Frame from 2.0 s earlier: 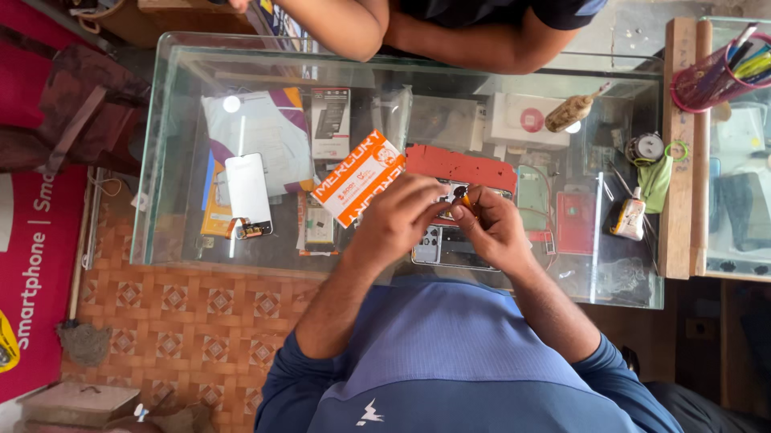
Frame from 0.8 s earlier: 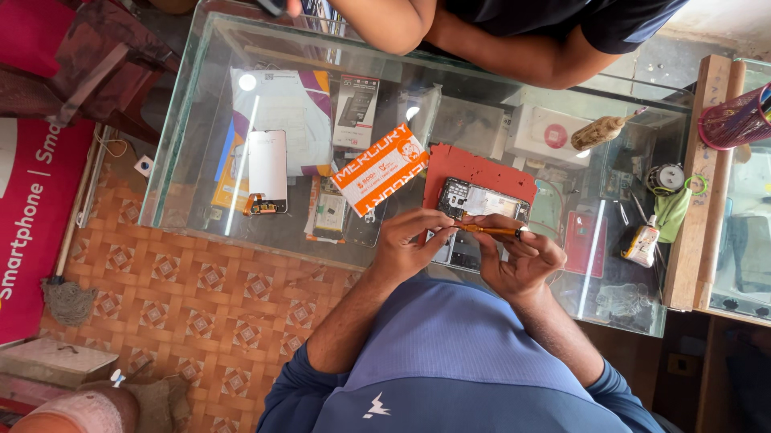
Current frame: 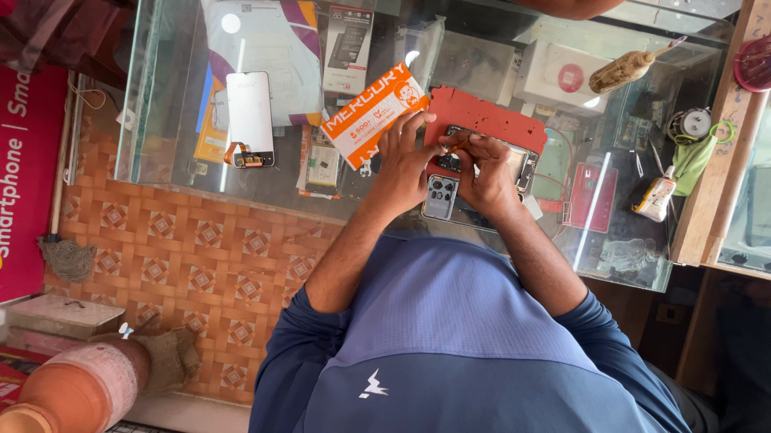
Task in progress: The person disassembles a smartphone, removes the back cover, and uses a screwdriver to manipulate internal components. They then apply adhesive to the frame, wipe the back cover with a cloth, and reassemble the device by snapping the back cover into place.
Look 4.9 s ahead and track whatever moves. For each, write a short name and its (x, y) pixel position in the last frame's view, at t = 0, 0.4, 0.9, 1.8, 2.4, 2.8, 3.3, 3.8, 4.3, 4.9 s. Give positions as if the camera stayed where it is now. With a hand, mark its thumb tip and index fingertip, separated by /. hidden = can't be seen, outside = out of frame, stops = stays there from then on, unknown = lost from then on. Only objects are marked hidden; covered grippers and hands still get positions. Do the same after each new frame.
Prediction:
orange precision screwdriver: (459, 144) (454, 151) (452, 150) (457, 151) (457, 155) (459, 154) (464, 152) (588, 162) (637, 198) (585, 201)
left hand: (423, 169)/(440, 153) (419, 178)/(437, 158) (420, 181)/(436, 157) (439, 168)/(440, 109) (441, 173)/(454, 123) (451, 177)/(454, 124) (453, 176)/(457, 121) (457, 177)/(454, 112) (461, 176)/(469, 120) (463, 156)/(465, 116)
right hand: (462, 150)/(473, 140) (457, 155)/(465, 144) (456, 155)/(465, 146) (434, 159)/(471, 140) (436, 171)/(463, 150) (449, 162)/(468, 148) (449, 161)/(476, 143) (573, 166)/(628, 145) (625, 201)/(623, 191) (581, 205)/(585, 200)

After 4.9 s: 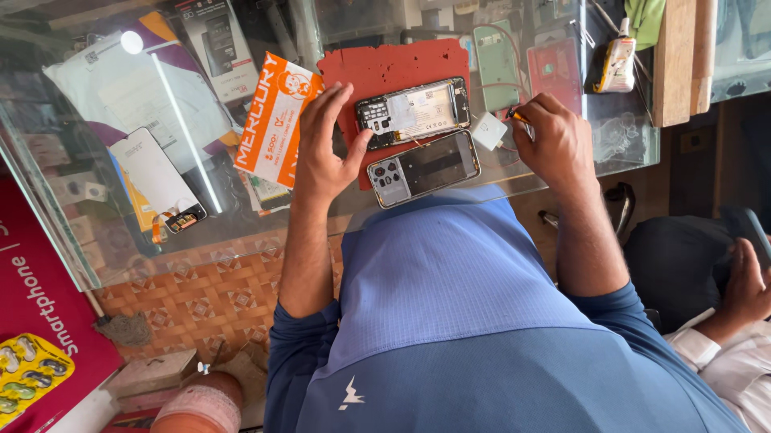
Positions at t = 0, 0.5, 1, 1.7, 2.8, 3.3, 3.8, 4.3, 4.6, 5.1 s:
orange precision screwdriver: (519, 117) (456, 174) (439, 165) (442, 172) (410, 150) (398, 98) (401, 95) (409, 97) (402, 104) (406, 105)
left hand: (368, 131)/(347, 91) (429, 193)/(424, 177) (414, 194)/(408, 191) (405, 183)/(397, 181) (388, 153)/(381, 147) (374, 125)/(385, 110) (376, 127)/(389, 109) (380, 122)/(388, 107) (386, 135)/(376, 107) (387, 141)/(368, 104)
right hand: (516, 123)/(519, 116) (444, 180)/(459, 178) (444, 177)/(439, 174) (431, 175)/(471, 172) (402, 155)/(426, 143) (402, 105)/(411, 87) (407, 103)/(414, 84) (402, 99)/(429, 70) (386, 107)/(408, 84) (385, 112)/(415, 81)

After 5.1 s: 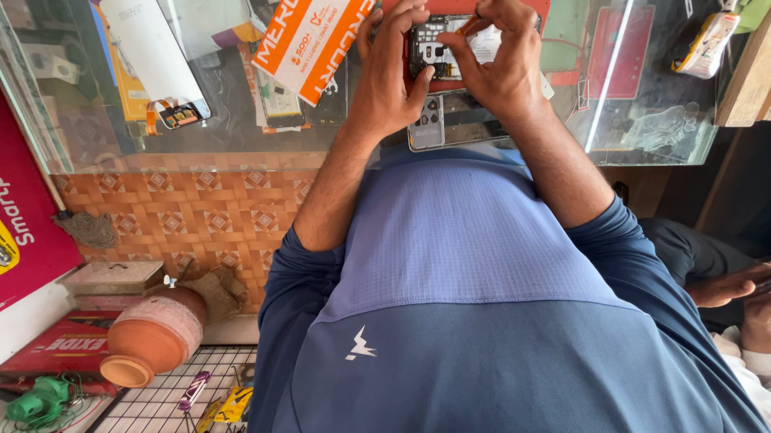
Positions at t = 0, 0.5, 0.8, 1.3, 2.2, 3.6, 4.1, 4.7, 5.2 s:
orange precision screwdriver: (470, 25) (465, 30) (466, 27) (524, 2) (519, 96) (480, 118) (458, 72) stops
left hand: (429, 72)/(422, 18) (431, 65)/(424, 14) (433, 65)/(428, 12) (433, 62)/(425, 13) (460, 119)/(456, 99) (441, 118)/(438, 108) (421, 92)/(433, 75) (414, 96)/(429, 76) (420, 91)/(421, 75)
right hand: (441, 30)/outside (447, 37)/(515, 6) (449, 32)/(471, 17) (512, 25)/outside (510, 107)/(512, 96) (469, 125)/(514, 123) (457, 77)/(478, 64) (451, 75)/(467, 64) (455, 78)/(471, 62)

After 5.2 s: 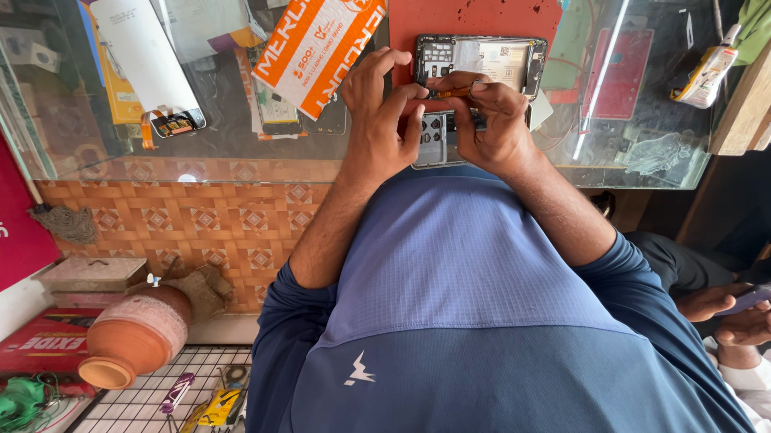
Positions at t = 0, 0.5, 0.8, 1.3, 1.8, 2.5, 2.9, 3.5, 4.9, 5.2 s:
orange precision screwdriver: (455, 91) (476, 88) (484, 101) (480, 110) (453, 119) (448, 95) (448, 93) (450, 95) (448, 90) (443, 92)
left hand: (420, 109)/(422, 94) (430, 106)/(430, 91) (429, 106)/(424, 96) (433, 107)/(401, 89) (431, 110)/(406, 89) (406, 105)/(413, 83) (410, 103)/(413, 81) (407, 104)/(407, 81) (421, 105)/(414, 36) (418, 103)/(412, 35)
right hand: (455, 99)/(473, 87) (470, 96)/(500, 84) (476, 107)/(516, 100) (468, 116)/(516, 110) (448, 122)/(462, 120) (449, 100)/(464, 95) (451, 98)/(465, 89) (451, 100)/(466, 88) (429, 97)/(470, 73) (421, 100)/(460, 78)

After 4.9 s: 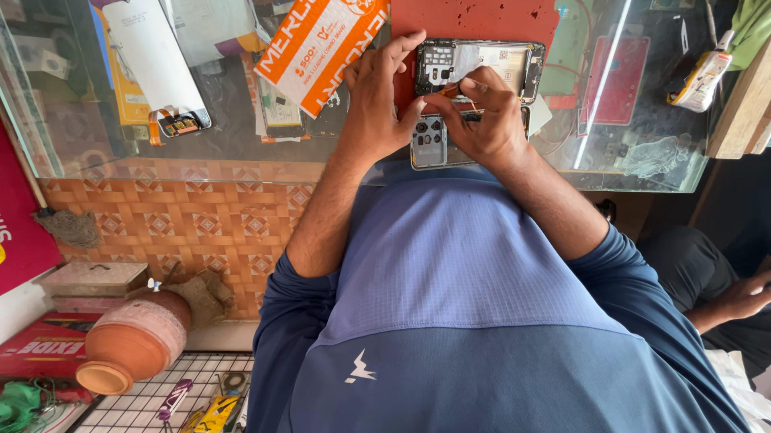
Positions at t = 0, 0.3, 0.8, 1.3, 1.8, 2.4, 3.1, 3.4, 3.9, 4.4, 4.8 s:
orange precision screwdriver: (451, 90) (446, 91) (447, 88) (629, 97) (595, 92) (476, 133) (507, 130) (494, 131) (456, 134) (457, 39) (457, 36)
left hand: (423, 105)/(418, 37) (420, 103)/(416, 36) (424, 100)/(413, 37) (427, 100)/(416, 49) (424, 99)/(422, 83) (454, 146)/(454, 136) (445, 132)/(442, 129) (445, 133)/(440, 127) (437, 116)/(432, 111) (407, 72)/(426, 48) (408, 71)/(427, 45)
right hand: (432, 97)/(472, 73) (423, 99)/(462, 77) (425, 93)/(463, 73) (626, 104)/(625, 105) (593, 98)/(602, 105) (464, 139)/(482, 141) (491, 135)/(547, 135) (481, 139)/(535, 135) (452, 132)/(471, 143) (459, 52)/(478, 41) (457, 48)/(476, 35)

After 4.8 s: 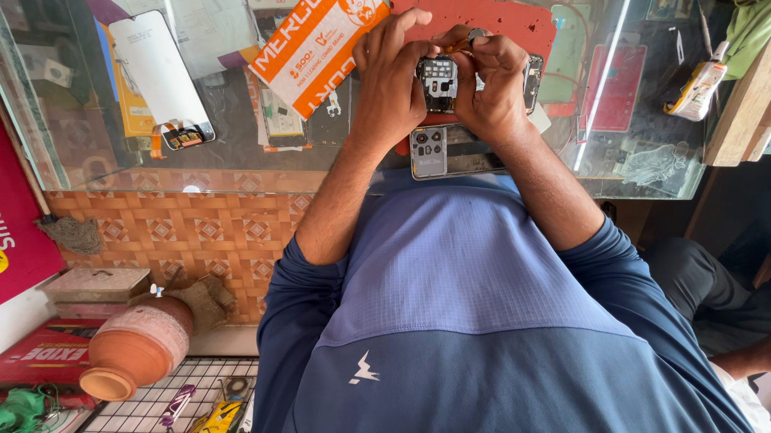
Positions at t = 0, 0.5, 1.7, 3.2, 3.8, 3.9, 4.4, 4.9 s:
orange precision screwdriver: (459, 46) (454, 39) (441, 34) (614, 77) (543, 94) (486, 131) (466, 157) (498, 146)
left hand: (410, 80)/(430, 54) (413, 77)/(429, 50) (426, 72)/(409, 30) (405, 67)/(405, 53) (439, 132)/(434, 121) (453, 154)/(448, 137) (445, 174)/(443, 164) (439, 155)/(436, 144)
right hand: (459, 57)/(477, 45) (447, 44)/(485, 22) (440, 49)/(468, 21) (611, 84)/(615, 80) (543, 103)/(546, 104) (486, 148)/(496, 144) (454, 168)/(474, 166) (484, 158)/(545, 134)

